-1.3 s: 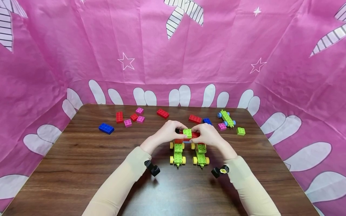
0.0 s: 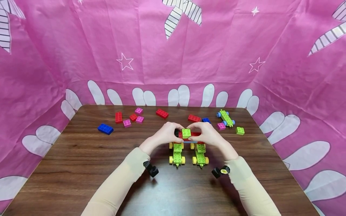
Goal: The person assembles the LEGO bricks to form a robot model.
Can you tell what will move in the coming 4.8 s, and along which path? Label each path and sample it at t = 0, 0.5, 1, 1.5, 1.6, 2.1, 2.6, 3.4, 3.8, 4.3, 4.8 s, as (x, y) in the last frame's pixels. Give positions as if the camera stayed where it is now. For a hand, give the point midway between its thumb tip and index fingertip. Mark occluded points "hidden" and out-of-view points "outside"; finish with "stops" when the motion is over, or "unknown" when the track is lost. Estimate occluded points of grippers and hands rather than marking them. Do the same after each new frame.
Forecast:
left hand: (188, 137) (186, 138) (187, 138) (186, 137) (186, 138) (186, 137) (186, 137) (185, 130) (181, 123) (175, 123) (173, 130)
right hand: (192, 134) (189, 134) (189, 135) (190, 135) (190, 135) (189, 135) (190, 135) (195, 132) (201, 131) (207, 132) (210, 133)

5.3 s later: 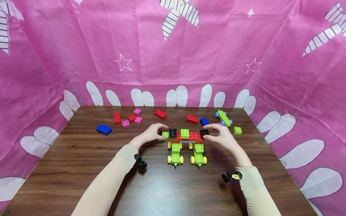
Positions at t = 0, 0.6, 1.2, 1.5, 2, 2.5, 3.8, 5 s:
lime green square brick: (165, 135) (165, 135) (164, 127) (166, 120) (179, 120) (189, 125) (195, 127) (193, 133)
left hand: (170, 134) (169, 136) (168, 128) (170, 121) (183, 120) (193, 126) (196, 129) (193, 134)
right hand: (208, 133) (207, 133) (207, 133) (206, 130) (202, 127) (199, 126) (199, 128) (197, 134)

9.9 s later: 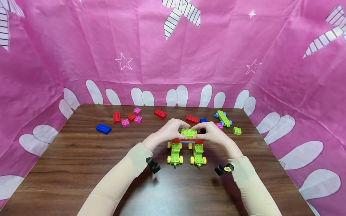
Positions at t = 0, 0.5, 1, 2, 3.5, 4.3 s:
left hand: (192, 134) (193, 133) (185, 128) (141, 122) (110, 129) (109, 130)

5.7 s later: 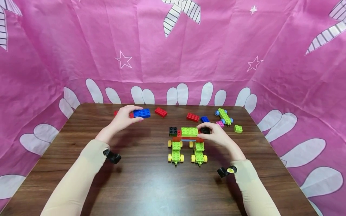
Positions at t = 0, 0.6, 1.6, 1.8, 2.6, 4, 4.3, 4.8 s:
blue rectangular brick: (142, 113) (168, 112) (190, 125) (191, 126) stops
left hand: (145, 114) (172, 112) (195, 125) (195, 127) (194, 129) (190, 129) stops
right hand: (201, 133) (200, 130) (200, 126) (200, 127) stops

